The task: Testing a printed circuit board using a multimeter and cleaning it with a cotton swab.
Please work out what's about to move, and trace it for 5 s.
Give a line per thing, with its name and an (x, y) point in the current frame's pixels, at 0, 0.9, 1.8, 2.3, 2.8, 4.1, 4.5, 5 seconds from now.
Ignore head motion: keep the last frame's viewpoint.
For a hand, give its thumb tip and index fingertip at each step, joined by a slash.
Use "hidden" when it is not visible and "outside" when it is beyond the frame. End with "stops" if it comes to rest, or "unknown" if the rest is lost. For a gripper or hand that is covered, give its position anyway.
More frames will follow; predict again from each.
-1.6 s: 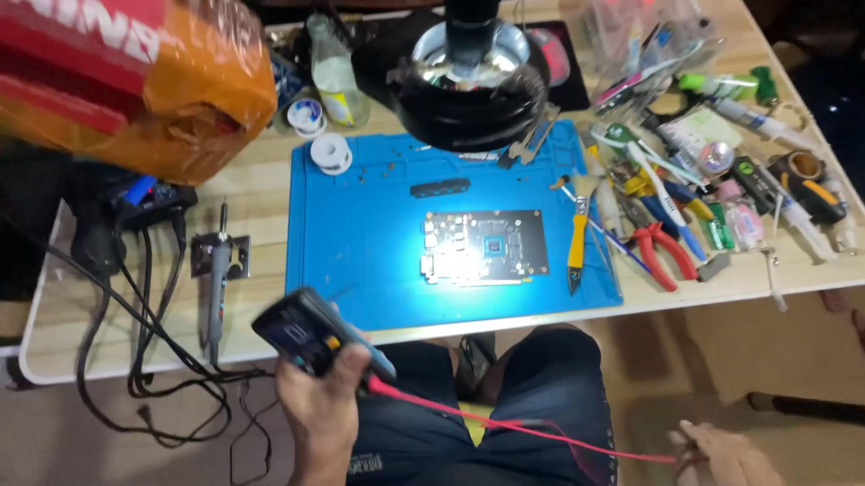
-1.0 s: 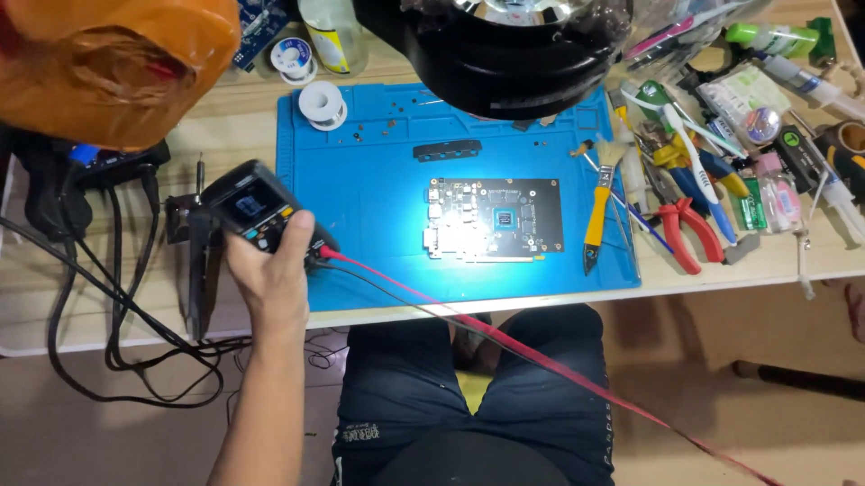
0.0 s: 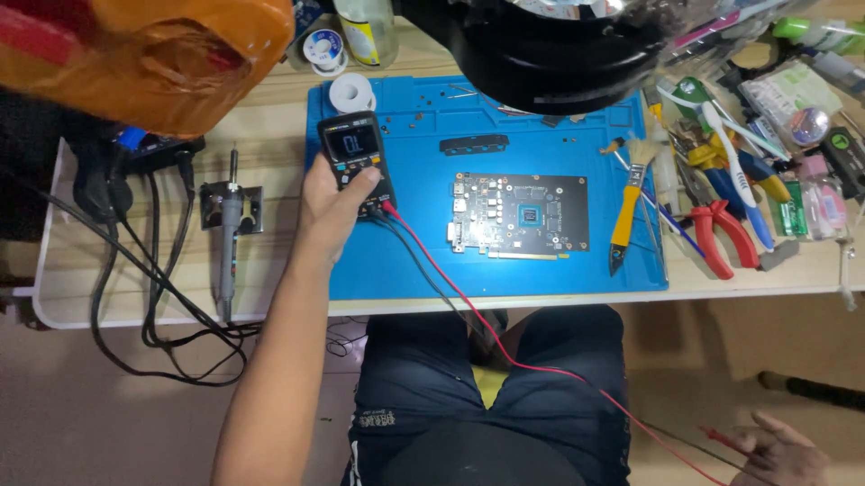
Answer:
red and black test probes: (733, 444) (628, 329) (572, 264) (595, 215) (590, 221) (601, 228) stops
graphics card circuit board: (519, 215) (519, 215) (530, 209) (527, 217) (533, 226) (545, 233) stops
left hand: (372, 172)/(361, 151) (473, 251)/(461, 207) (478, 255)/(468, 217) (481, 263)/(474, 233) (481, 268)/(475, 238) (493, 276)/(484, 251) stops
right hand: (771, 444)/(754, 409) (740, 298)/(635, 300) (562, 280)/(568, 257) (579, 244)/(581, 223) (557, 264)/(579, 236) (579, 252)/(590, 238) (588, 254)/(591, 240) (588, 253)/(591, 241)

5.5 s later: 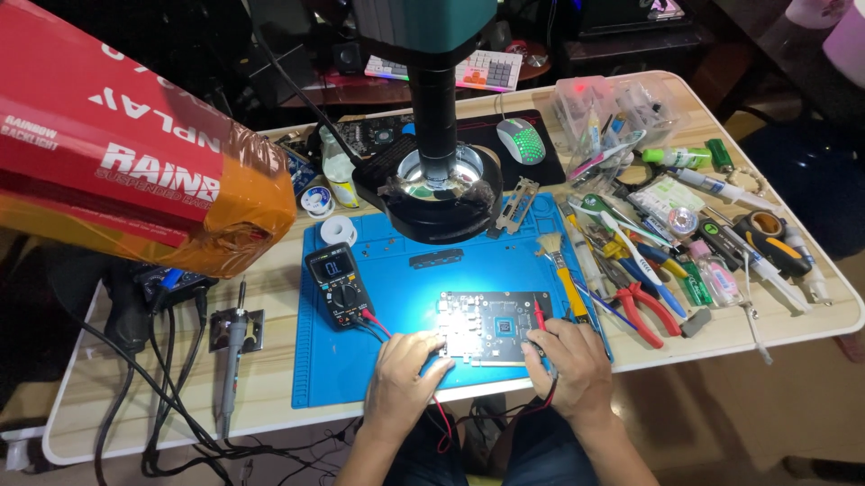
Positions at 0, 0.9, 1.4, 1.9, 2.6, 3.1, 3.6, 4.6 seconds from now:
left hand: (449, 362)/(444, 345) (449, 342)/(442, 325) (456, 323)/(448, 327) (455, 320)/(449, 316) (455, 318)/(446, 316) (457, 326)/(449, 312) (447, 338)/(435, 297) (450, 332)/(452, 319)
right hand: (531, 345)/(532, 335) (517, 358)/(526, 333) (517, 357)/(525, 334) (518, 357)/(526, 334) (519, 357)/(526, 334) (523, 358)/(527, 336) (529, 355)/(529, 337) (528, 353)/(526, 338)

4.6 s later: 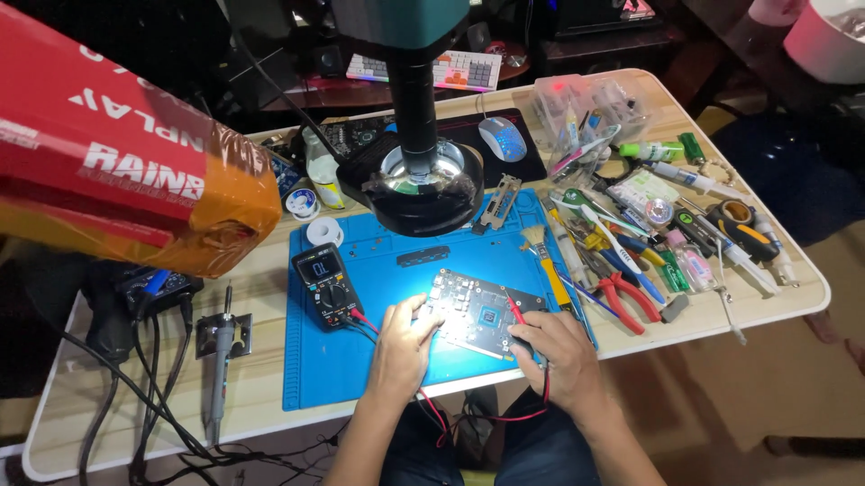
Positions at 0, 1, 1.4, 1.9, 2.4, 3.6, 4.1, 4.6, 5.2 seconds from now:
black digital multimeter: (328, 285) (328, 285) (328, 285) (328, 285) (328, 285) (313, 291) (297, 297) (300, 294) (308, 296)
red and black test probes: (518, 319) (392, 414) (256, 312) (281, 325) stops
yellow-handled paintbrush: (551, 271) (551, 271) (551, 271) (551, 271) (545, 270) (566, 235) (561, 228) stops
thin blue brush: (589, 296) (589, 296) (589, 296) (589, 296) (589, 296) (563, 255) (584, 249) (582, 228) (584, 252)
left hand: (439, 327)/(440, 314) (379, 438)/(374, 409) (261, 338)/(236, 296) (348, 355)/(317, 317) (340, 334)/(279, 311) (340, 290)/(280, 264) (328, 291)/(259, 276) (331, 297)/(257, 275) (353, 272)/(305, 237)
right hand: (515, 344)/(512, 329) (432, 430)/(425, 412) (577, 303)/(576, 295) (563, 310)/(575, 297) (574, 300)/(581, 298) (584, 292)/(580, 283) (570, 277)/(575, 276) (545, 262)/(575, 251) (605, 247)/(602, 237)

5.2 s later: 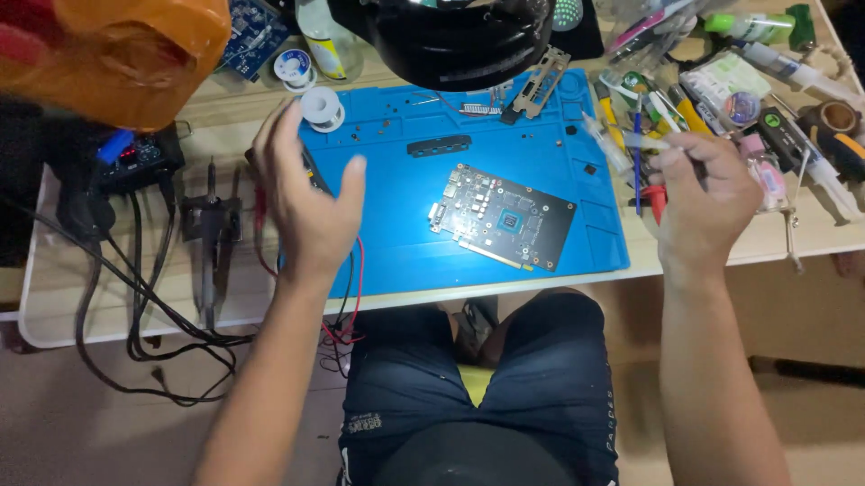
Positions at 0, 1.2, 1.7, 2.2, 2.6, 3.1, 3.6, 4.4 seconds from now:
white cotton swab: (649, 142) (633, 211) (587, 206) (557, 202) (537, 204) (527, 204) (522, 206) (517, 207)
clear bottle with yellow label: (328, 40) hidden (419, 132) (477, 176) (478, 180) (475, 186) stops
left hand: (351, 156)/(288, 101) outside (424, 151)/(433, 90) (432, 184)/(487, 144) (431, 170)/(478, 159) (433, 150)/(462, 166) (425, 152)/(454, 168) (435, 151)/(455, 170)
right hand: (670, 146)/(669, 132) (622, 226)/(615, 213) (614, 227)/(600, 207) (600, 208)/(579, 200) (554, 204)/(549, 179) (540, 206)/(547, 192) (533, 206)/(539, 207) (532, 208)/(537, 211)

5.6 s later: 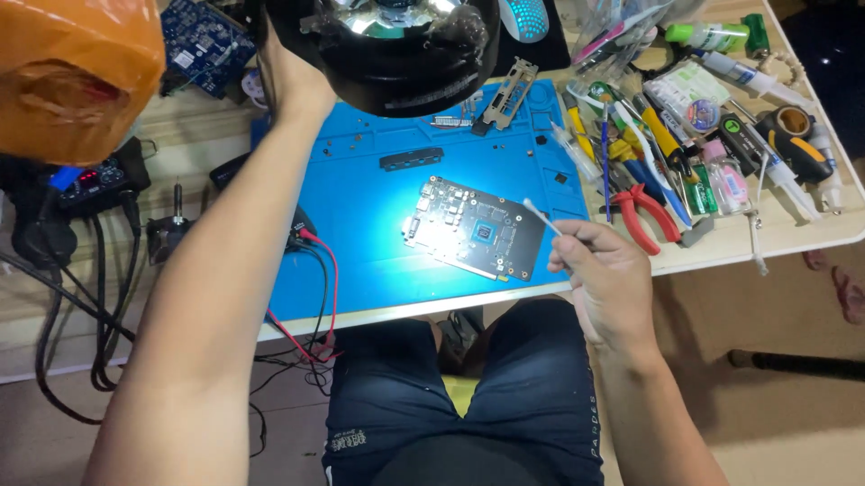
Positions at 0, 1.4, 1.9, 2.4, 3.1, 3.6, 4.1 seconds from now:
white cotton swab: (543, 219) (444, 233) (439, 233) (436, 231) (437, 222) (417, 209) (433, 197)
left hand: (328, 41)/outside (416, 244)/(408, 210) (414, 248)/(406, 215) (419, 250)/(408, 218) (416, 247)/(406, 212) stops
right hand: (559, 237)/(558, 222) (453, 234)/(456, 235) (454, 236)/(459, 242) (452, 236)/(457, 240) (457, 223)/(458, 228) (434, 184)/(442, 189) (448, 189)/(458, 193)

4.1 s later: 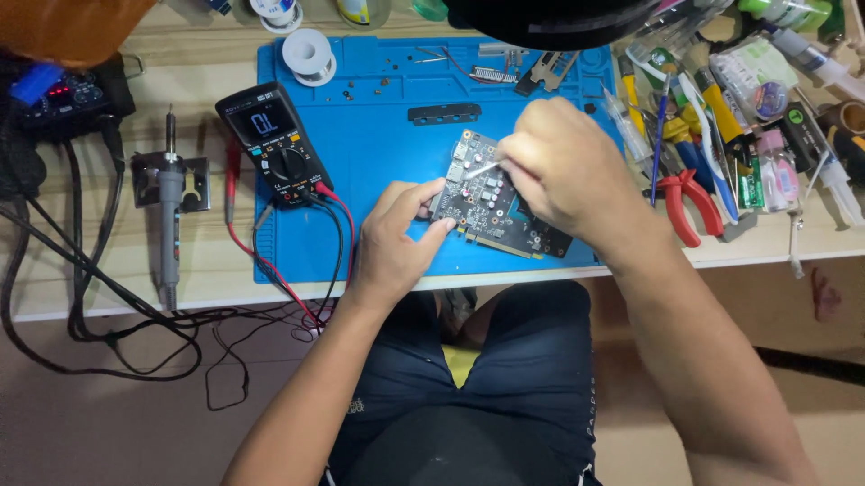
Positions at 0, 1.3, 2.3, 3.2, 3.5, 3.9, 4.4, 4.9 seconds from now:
white cotton swab: (482, 169) (489, 181) (486, 197) (470, 211) (468, 201) (461, 216) (481, 214) (484, 213)
left hand: (451, 220)/(443, 182) (449, 220)/(443, 179) (457, 187)/(456, 190) (450, 221)/(444, 184) (451, 223)/(442, 186) (450, 227)/(441, 189) stops
right hand: (502, 162)/(512, 167) (522, 167)/(515, 180) (511, 198)/(505, 200) (486, 206)/(490, 212) (480, 208)/(481, 213) (480, 213)/(478, 220) (509, 219)/(502, 222) (506, 228)/(500, 233)

